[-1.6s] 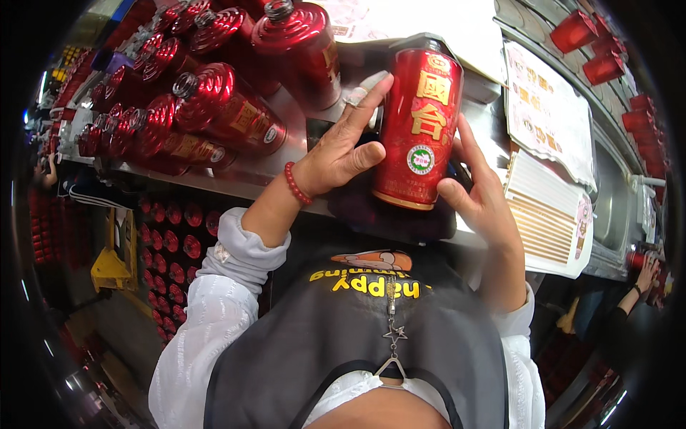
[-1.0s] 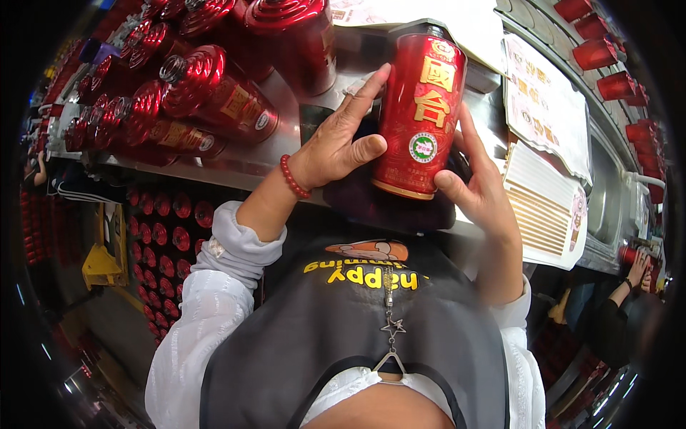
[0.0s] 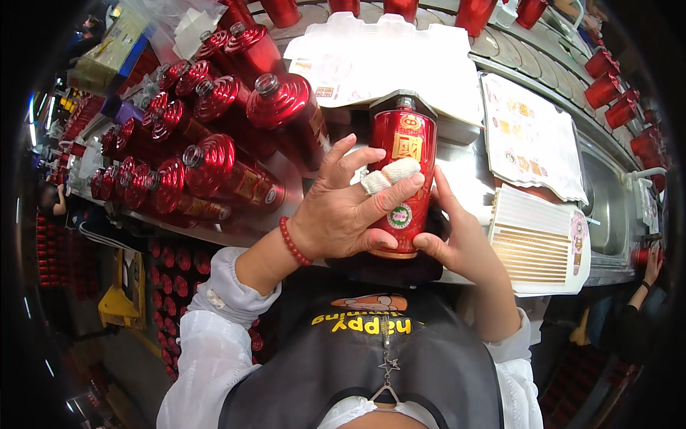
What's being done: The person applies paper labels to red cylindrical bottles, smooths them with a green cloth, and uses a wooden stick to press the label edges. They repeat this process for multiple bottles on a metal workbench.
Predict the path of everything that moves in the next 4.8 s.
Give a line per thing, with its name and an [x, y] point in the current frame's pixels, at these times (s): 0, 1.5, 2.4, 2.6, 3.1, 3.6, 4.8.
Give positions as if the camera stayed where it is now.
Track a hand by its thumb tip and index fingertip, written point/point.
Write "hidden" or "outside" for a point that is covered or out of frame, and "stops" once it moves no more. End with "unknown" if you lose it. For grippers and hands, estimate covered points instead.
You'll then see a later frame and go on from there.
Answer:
green scraper card: hidden [462, 153] [450, 137] [459, 137] [448, 128] [446, 129] [454, 97]
left hand: [404, 247]/[417, 177] [388, 115]/[390, 108] [401, 120]/[406, 115] [404, 120]/[405, 114] [401, 109]/[399, 113] [401, 128]/[389, 120] [409, 160]/[411, 111]
right hand: [409, 242]/[438, 164] [451, 139]/[454, 134] [444, 115]/[442, 113] [460, 116]/[454, 109] [422, 126]/[427, 120] [422, 125]/[429, 120] [450, 96]/[451, 80]

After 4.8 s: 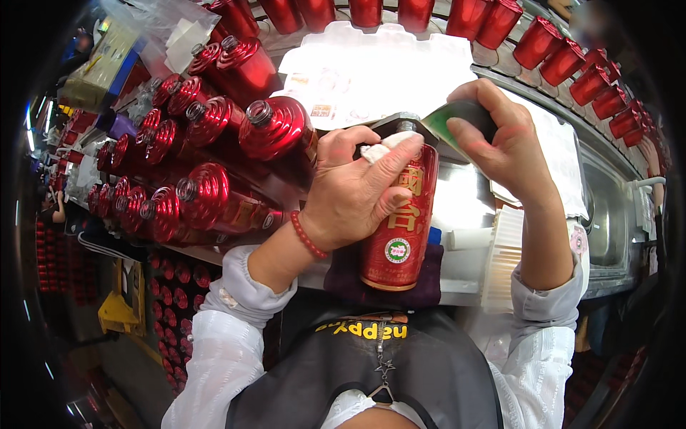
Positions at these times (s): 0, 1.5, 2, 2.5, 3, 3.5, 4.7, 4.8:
green scraper card: [459, 124] [452, 185] [410, 321] [457, 171] [434, 241] [443, 258] [442, 223] [443, 225]
green scraper card: hidden [316, 223] [324, 218] [308, 203] [367, 229] [340, 248] [343, 217] [344, 217]
left hand: [411, 192]/[414, 138] [388, 282]/[358, 204] [326, 234]/[315, 198] [300, 216]/[303, 186] [368, 218]/[362, 195] [340, 239]/[339, 217] [347, 207]/[350, 186] [344, 207]/[346, 190]
right hand: [455, 123]/[456, 106] [441, 198]/[445, 178] [412, 321]/[403, 313] [452, 161]/[458, 159] [432, 229]/[440, 218] [444, 246]/[454, 228] [444, 212]/[445, 195] [444, 214]/[446, 198]

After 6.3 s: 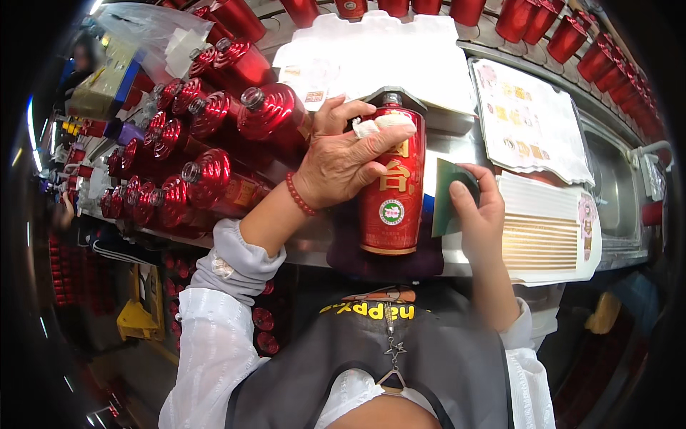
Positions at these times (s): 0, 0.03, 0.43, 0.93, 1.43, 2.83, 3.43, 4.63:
red bottle with gold characters: [392, 178] [393, 180] [391, 177] [384, 176] [388, 172] [401, 199] [186, 287] hidden
green scraper card: [452, 195] [454, 196] [454, 199] [426, 210] [392, 234] hidden hidden hidden
left hand: [394, 177]/[410, 132] [393, 178]/[410, 134] [406, 262]/[421, 216] [386, 248]/[348, 176] [384, 246]/[350, 174] [353, 95]/[374, 107] [136, 279]/[138, 257] [269, 182]/[248, 180]
right hand: [452, 187]/[453, 172] [454, 186]/[455, 171] [453, 186]/[455, 170] [435, 190]/[440, 177] [412, 252]/[403, 241] [423, 255]/[448, 223] [326, 204]/[294, 200] [339, 169]/[338, 149]

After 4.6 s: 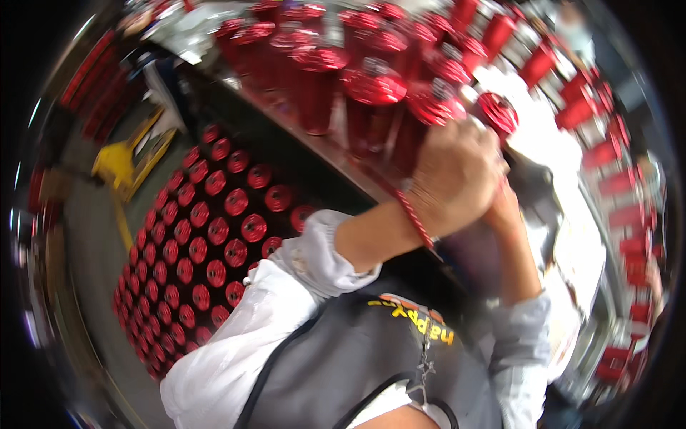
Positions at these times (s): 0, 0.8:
left hand: [495, 162]/[485, 147] [497, 149]/[505, 116]
right hand: [467, 182]/[472, 169] [497, 281]/[504, 282]

